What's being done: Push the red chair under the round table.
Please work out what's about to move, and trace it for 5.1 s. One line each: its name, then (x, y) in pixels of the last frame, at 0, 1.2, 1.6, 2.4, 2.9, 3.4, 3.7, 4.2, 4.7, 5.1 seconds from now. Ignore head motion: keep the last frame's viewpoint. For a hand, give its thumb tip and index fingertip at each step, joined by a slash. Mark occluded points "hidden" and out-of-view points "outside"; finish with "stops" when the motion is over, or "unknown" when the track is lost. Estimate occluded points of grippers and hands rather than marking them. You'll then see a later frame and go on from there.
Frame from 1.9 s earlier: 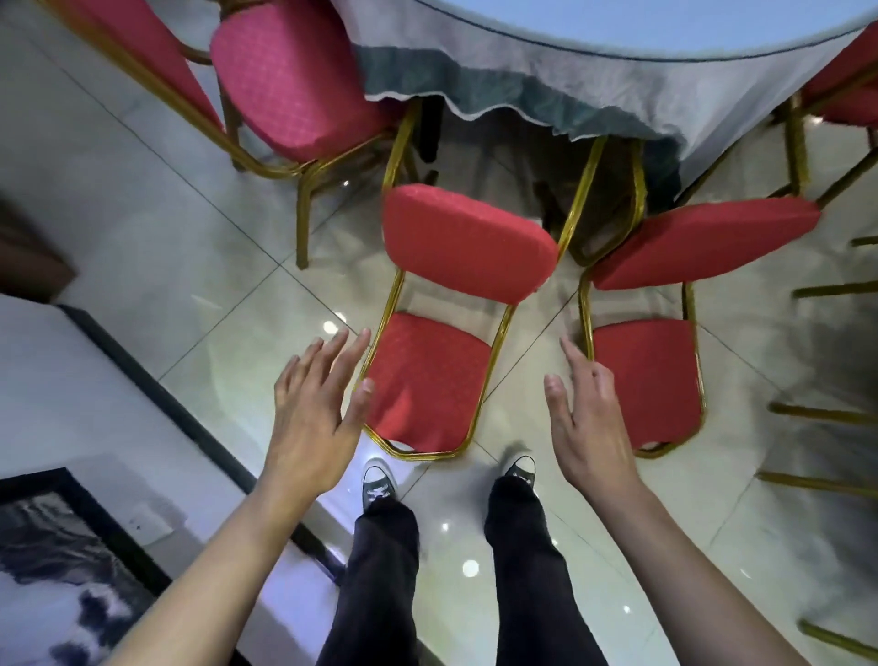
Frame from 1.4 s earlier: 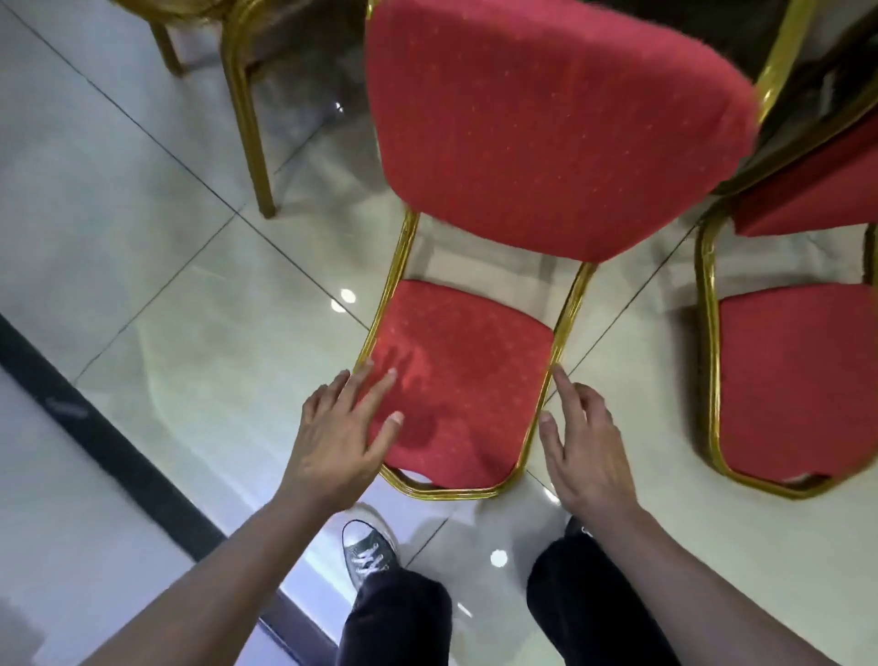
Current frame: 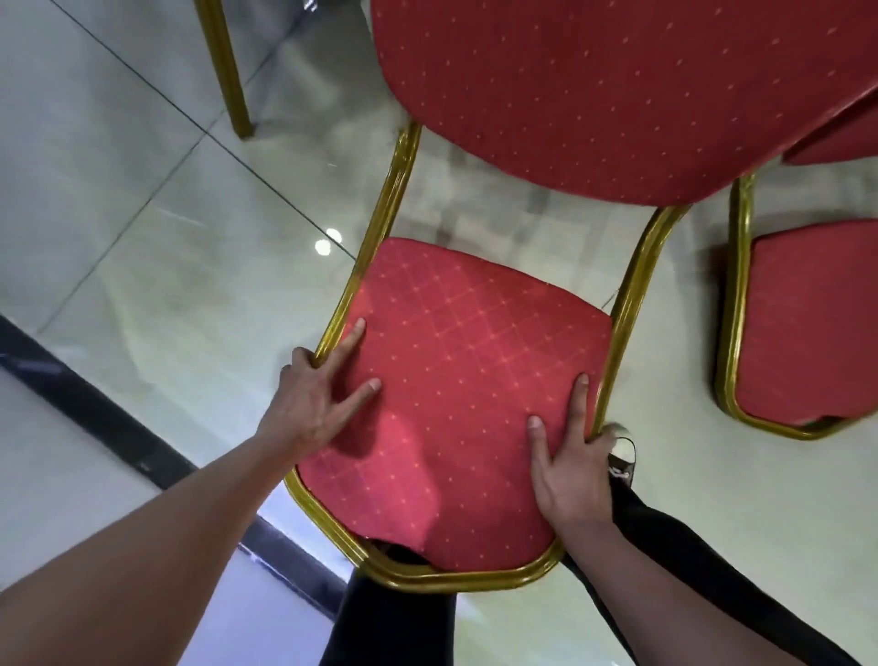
red chair with gold frame: (501, 268) (662, 442) (688, 571) (523, 534) (625, 502) outside hidden outside (854, 220) (836, 43)
right hand: (533, 418)/(583, 378) outside unknown

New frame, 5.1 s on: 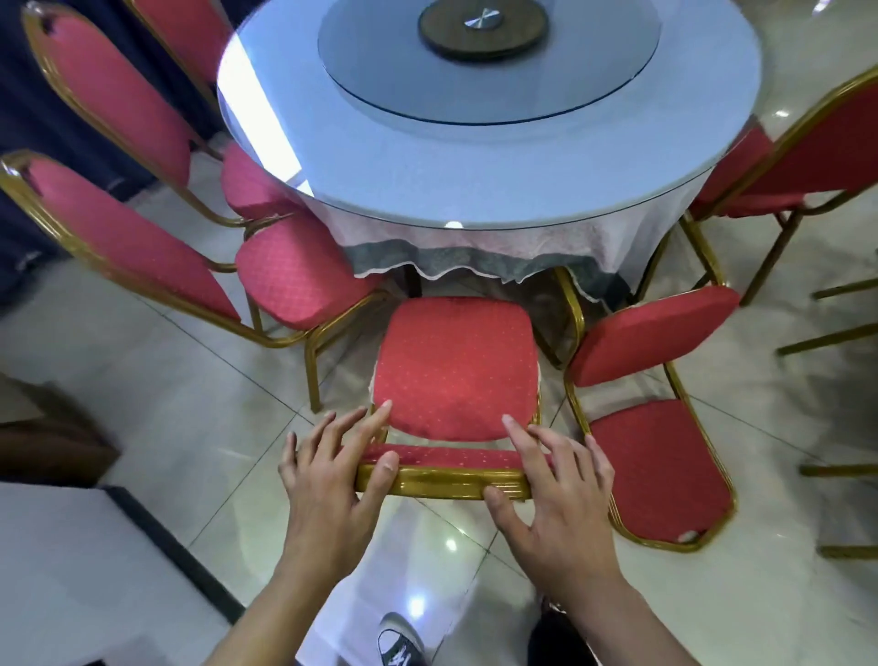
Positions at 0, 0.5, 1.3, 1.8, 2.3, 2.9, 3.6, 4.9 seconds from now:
red chair with gold frame: (454, 416) (450, 365) (458, 346) stops
left hand: (382, 444)/(386, 401) (386, 347)/(388, 321) (438, 320)/(425, 298) (533, 319)/(504, 276) (825, 326)/(771, 267) outside outside (715, 493)/(691, 470)
right hand: (495, 472)/(509, 418) (489, 369)/(500, 335) (531, 326)/(533, 302) (615, 307)/(602, 266) outside outside outside (764, 472)/(752, 447)

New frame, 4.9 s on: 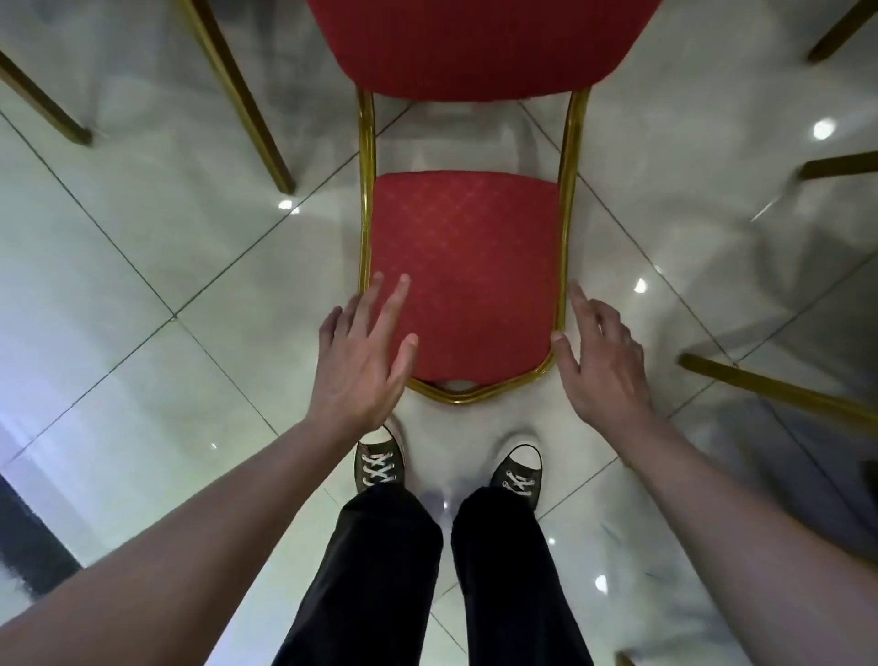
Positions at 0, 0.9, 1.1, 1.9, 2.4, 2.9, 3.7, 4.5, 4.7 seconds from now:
red chair with gold frame: (469, 185) (464, 220) (462, 213) outside hidden hidden hidden hidden hidden
left hand: (410, 333)/(402, 279) (397, 329)/(383, 285) (389, 355)/(366, 304) outside/(216, 519) unknown
right hand: (559, 332)/(576, 284) (516, 316)/(543, 280) (525, 339)/(555, 300) outside unknown

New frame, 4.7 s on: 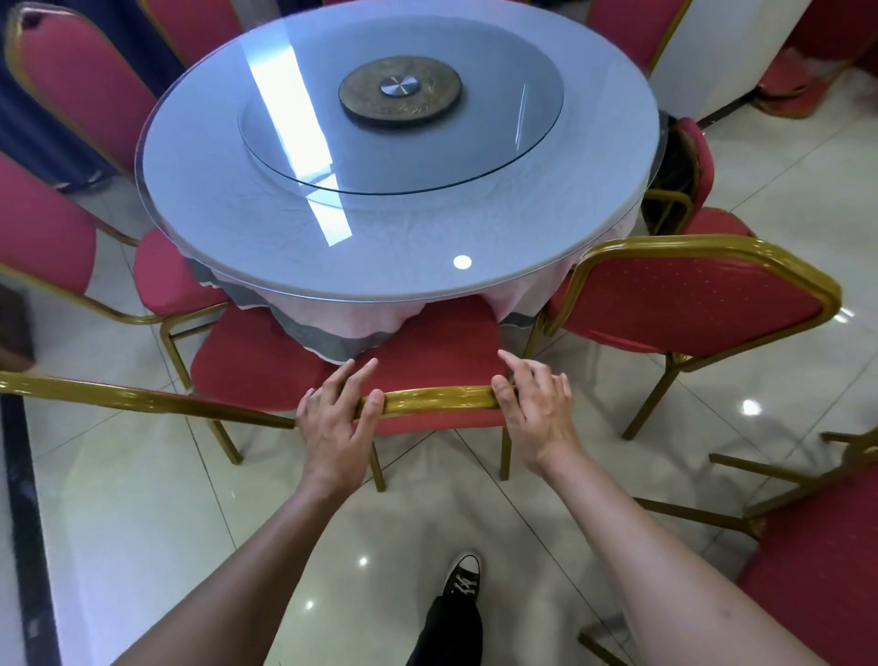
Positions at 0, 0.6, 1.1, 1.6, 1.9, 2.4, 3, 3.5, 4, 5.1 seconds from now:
red chair with gold frame: (436, 378) (446, 348) (452, 348) stops
red chair with gold frame: (665, 309) (665, 309) (665, 309) (665, 309) (665, 309) (665, 309) (660, 293) (659, 301) (657, 319) (683, 261)
left hand: (369, 388)/(371, 359) (395, 336)/(394, 316) (410, 330)/(406, 309) (432, 298)/(430, 279) (531, 240)/(522, 224) (712, 184)/(689, 174) (685, 228)/(672, 222) (673, 233)/(675, 226) (754, 296)/(722, 282) (750, 228)/(718, 212)
right hand: (501, 374)/(498, 352) (512, 312)/(508, 298) (521, 303)/(516, 289) (567, 272)/(570, 245) (674, 232)/(680, 205) (870, 191)/(869, 164) (821, 264)/(815, 260) (801, 255)/(813, 260) (842, 279)/(834, 269) (816, 193)/(798, 185)

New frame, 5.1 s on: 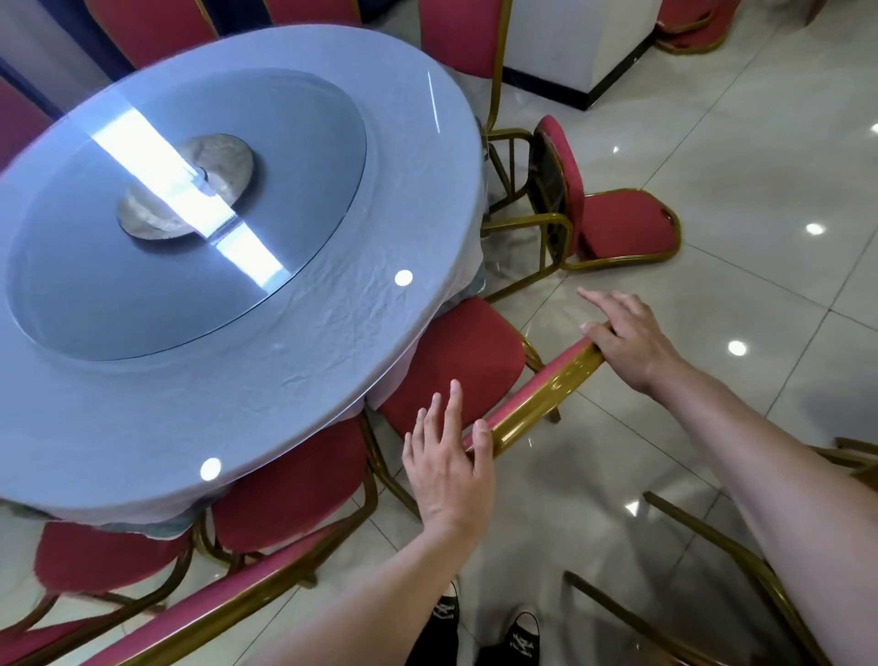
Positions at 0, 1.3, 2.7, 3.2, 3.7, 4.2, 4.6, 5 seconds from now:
red chair with gold frame: (487, 384) (480, 393) (489, 384) (470, 365) stops
left hand: (476, 422)/(456, 380) (483, 417)/(468, 376) (549, 355)/(504, 338) (554, 248)/(517, 243) (679, 87)/(636, 88) outside outside outside
right hand: (584, 319)/(580, 290) (595, 316)/(577, 297) (626, 253)/(585, 246) (614, 178)/(581, 157) (713, 41)/(692, 16) outside outside outside

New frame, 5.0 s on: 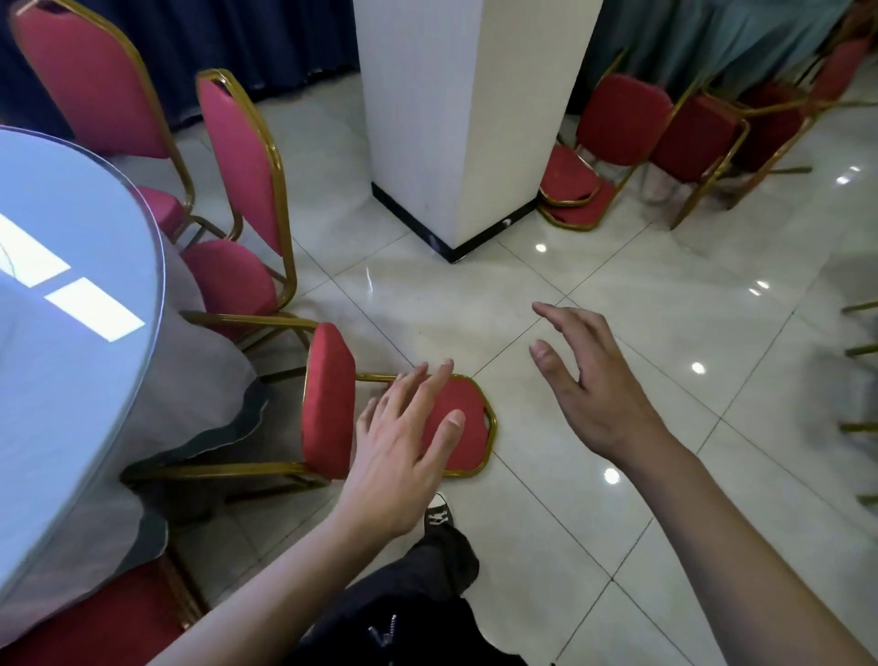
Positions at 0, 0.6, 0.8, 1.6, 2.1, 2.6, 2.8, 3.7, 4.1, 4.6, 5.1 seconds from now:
red chair with gold frame: (336, 412) (336, 412) (336, 412) (336, 412) (336, 412) (336, 412) (411, 419) (411, 401) (428, 375) (452, 367) (496, 372)
left hand: (456, 411)/(453, 359) (441, 223)/(422, 202) (440, 200)/(415, 184) (510, 241)/(469, 253) (495, 364)/(471, 374) (458, 433)/(442, 444) (454, 441)/(439, 453) (484, 424)/(460, 440) (509, 398)/(482, 422) (534, 394)/(512, 417) (578, 396)/(560, 421)
right hand: (542, 341)/(539, 304) (491, 187)/(481, 169) (455, 168)/(441, 157) (478, 192)/(453, 198) (468, 305)/(451, 308) (448, 379)/(432, 374) (447, 387)/(432, 381) (469, 369)/(449, 361) (489, 338)/(467, 331) (511, 318)/(485, 313) (540, 318)/(515, 318)

